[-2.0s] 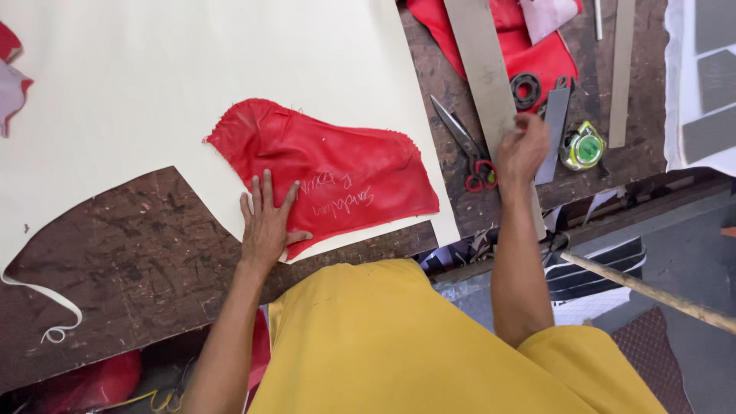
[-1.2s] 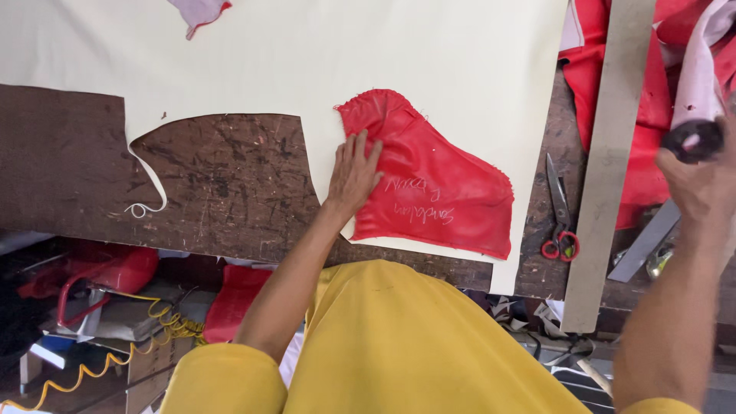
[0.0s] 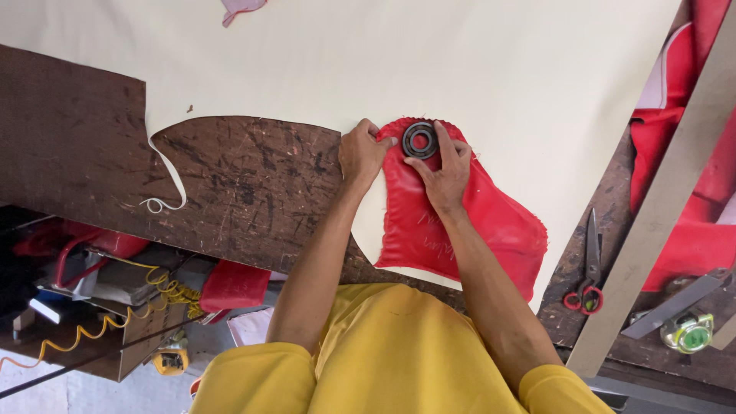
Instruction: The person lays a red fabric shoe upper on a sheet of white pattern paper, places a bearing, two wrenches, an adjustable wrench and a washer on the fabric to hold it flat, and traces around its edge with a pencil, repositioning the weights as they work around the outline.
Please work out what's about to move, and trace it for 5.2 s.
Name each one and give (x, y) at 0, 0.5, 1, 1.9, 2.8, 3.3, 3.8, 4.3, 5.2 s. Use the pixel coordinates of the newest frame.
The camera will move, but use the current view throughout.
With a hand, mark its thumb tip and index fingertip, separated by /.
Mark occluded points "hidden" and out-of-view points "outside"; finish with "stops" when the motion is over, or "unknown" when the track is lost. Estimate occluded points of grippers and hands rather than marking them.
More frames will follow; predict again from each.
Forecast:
red fabric pattern piece with handwriting: (454, 213) (456, 211) (458, 220) (456, 228) (461, 232) (458, 230) (449, 228) (454, 228) (450, 219)
round ball bearing: (420, 140) (419, 134) (416, 138) (416, 138) (416, 138) (416, 138) (416, 138) (410, 133) (406, 125)
left hand: (398, 138)/(380, 136) (397, 136)/(378, 136) (400, 172)/(382, 165) (395, 220)/(381, 214) (396, 205)/(375, 186) (395, 138)/(381, 135) (385, 125)/(372, 122) (414, 108)/(419, 100) (402, 96)/(402, 96)
right hand: (400, 158)/(439, 114) (394, 154)/(434, 111) (533, 217)/(561, 207) (535, 238)/(551, 237) (539, 242)/(552, 239) (539, 241)/(552, 240) (531, 237)/(545, 235) stops

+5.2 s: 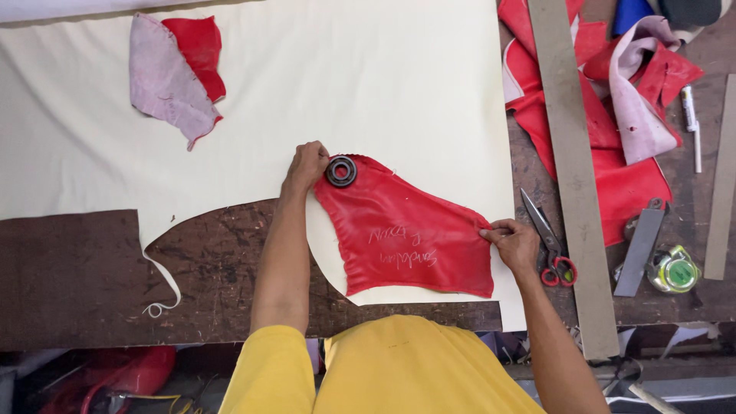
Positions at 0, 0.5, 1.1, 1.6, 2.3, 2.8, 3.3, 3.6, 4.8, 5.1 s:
flat grey metal bar: (638, 252) (638, 252) (638, 252) (638, 252) (638, 252) (648, 244) (670, 242) (550, 255) (407, 242) (384, 266)
left hand: (328, 151)/(329, 151) (356, 174)/(354, 167) (396, 277)/(376, 218) (390, 283)/(374, 225) (459, 282)/(477, 229) (461, 282)/(479, 228) (463, 282)/(480, 228) (462, 283)/(479, 226) (470, 268)/(464, 247) (477, 266)/(470, 238)
right hand: (478, 227)/(490, 222) (478, 226)/(490, 222) (476, 227)/(488, 221) (476, 231)/(491, 225) (484, 233)/(498, 227) (642, 244)/(662, 238) (675, 245)/(677, 236) (558, 250)/(568, 237) (409, 242)/(401, 227) (369, 267)/(356, 260)

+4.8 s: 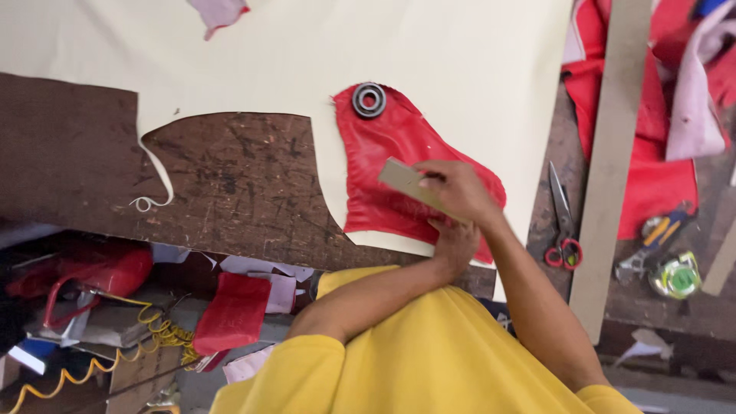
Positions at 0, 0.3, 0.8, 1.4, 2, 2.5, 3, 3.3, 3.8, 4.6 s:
flat grey metal bar: (420, 187) (387, 210) (389, 207) (398, 200) (394, 210) (391, 213) (389, 212) (401, 212) stops
adjustable wrench with blue and yellow handle: (653, 241) (653, 241) (653, 241) (653, 241) (653, 241) (653, 241) (653, 241) (653, 241) (653, 241) (669, 232)
left hand: (473, 231)/(473, 209) (483, 229)/(483, 199) (480, 232)/(483, 201) (448, 262)/(453, 261) (362, 214)/(352, 216) (356, 219)/(350, 220) (352, 223)/(346, 219) (350, 224)/(342, 219) (344, 226)/(337, 220) (448, 207)/(456, 184)
right hand: (424, 185)/(418, 168) (375, 204)/(363, 194) (384, 206)/(374, 193) (396, 215)/(384, 192) (394, 220)/(388, 195) (394, 225)/(386, 199) (393, 227)/(384, 202) (424, 242)/(424, 227) (438, 249)/(435, 239) (679, 235)/(696, 229)

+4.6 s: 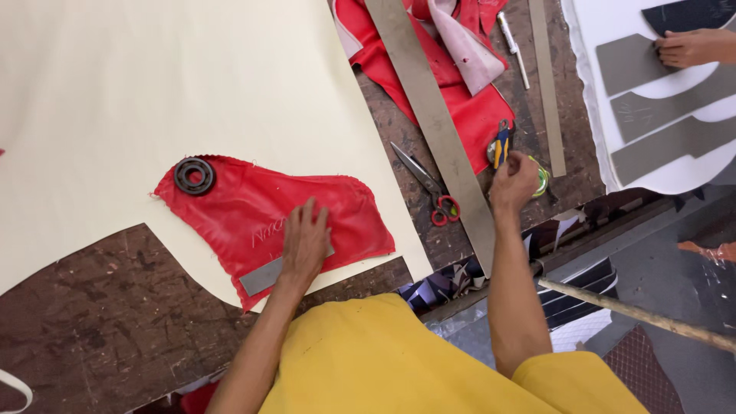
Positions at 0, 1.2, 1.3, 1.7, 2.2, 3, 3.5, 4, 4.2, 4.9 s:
adjustable wrench with blue and yellow handle: (501, 155) (515, 141) (517, 138) (395, 215) (321, 215) (325, 209) (326, 208) (322, 207) stops
thick round metal washer: (493, 153) (493, 153) (493, 153) (493, 153) (493, 153) (493, 153) (493, 153) (493, 153) (493, 153) (507, 146)
left hand: (329, 230)/(323, 207) (343, 240)/(349, 190) (344, 241)/(350, 189) (327, 215)/(350, 181) (330, 207)/(338, 177) (331, 206)/(332, 194) (331, 204)/(330, 194) (333, 205)/(331, 193) (338, 220)/(336, 200) (370, 233)/(377, 219)
right hand: (505, 157)/(513, 147) (501, 159)/(514, 138) (503, 153)/(518, 131) (403, 225)/(387, 210) (336, 220)/(318, 209) (363, 187)/(368, 181) (366, 185)/(370, 175) (370, 184)/(375, 171) (444, 166)/(457, 151) (492, 139)/(511, 125)

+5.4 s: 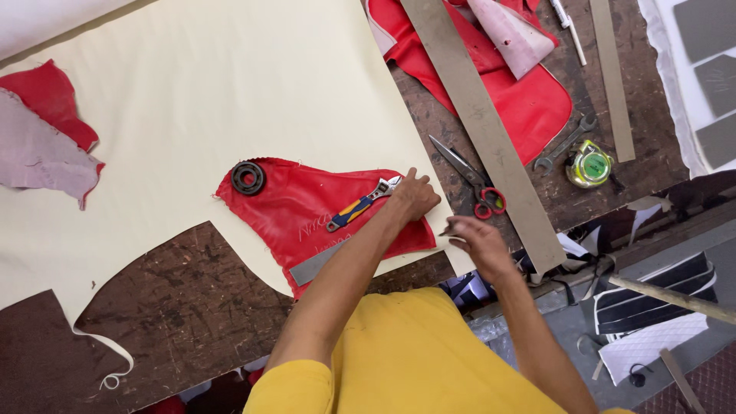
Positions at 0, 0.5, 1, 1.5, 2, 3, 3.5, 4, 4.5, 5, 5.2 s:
thick round metal washer: (453, 230) (410, 236) (411, 233) (413, 230) stops
dark open-end wrench: (566, 144) (566, 144) (566, 144) (566, 144) (566, 144) (553, 153) (309, 204) (240, 216) (240, 217) (248, 221) (248, 221)
left hand: (425, 207)/(429, 207) (431, 207)/(433, 206) (411, 244)/(414, 228) (416, 239)/(415, 226) (415, 241)/(417, 224) (242, 207)/(221, 204) (239, 204)/(235, 208) (233, 205)/(231, 205) (249, 216)/(241, 211) (251, 211)/(240, 197) (255, 203)/(235, 183)
right hand: (456, 225)/(448, 219) (406, 250)/(409, 228) (426, 236)/(435, 229) (428, 239)/(438, 237) (429, 235)/(437, 232) (545, 136)/(555, 133) (330, 231)/(329, 222) (256, 230)/(257, 222) (262, 231)/(258, 216) (262, 203)/(265, 183) (234, 192)/(241, 152)

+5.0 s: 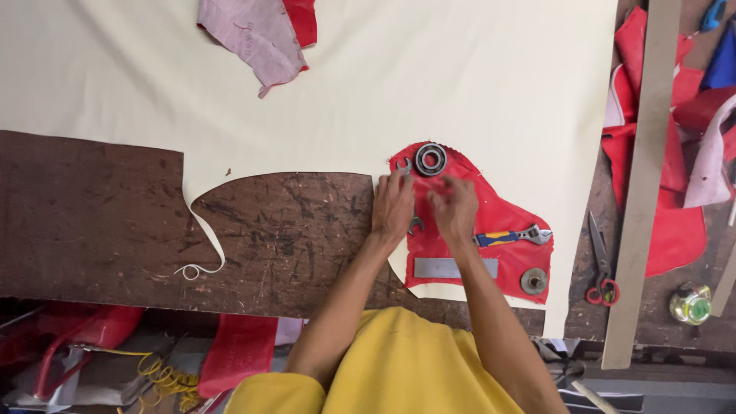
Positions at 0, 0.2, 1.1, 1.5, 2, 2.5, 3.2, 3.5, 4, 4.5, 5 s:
round ball bearing: (430, 160) (431, 159) (445, 164) stops
left hand: (411, 192)/(412, 176) (418, 188)/(414, 161) (423, 193)/(428, 144) (420, 194)/(426, 146) (429, 199)/(441, 166) (468, 232)/(491, 207) (500, 226)/(511, 205) (520, 233)/(513, 210) (550, 258)/(551, 254) (542, 270)/(543, 262) (545, 279)/(546, 267)
right hand: (431, 194)/(443, 178) (415, 170)/(445, 140) (430, 177)/(458, 146) (435, 170)/(470, 138) (513, 250)/(524, 239) (553, 302)/(561, 295) (626, 271)/(626, 261) (622, 254)/(616, 244) (613, 255)/(613, 244) (615, 254)/(620, 241) (615, 249)/(624, 236)

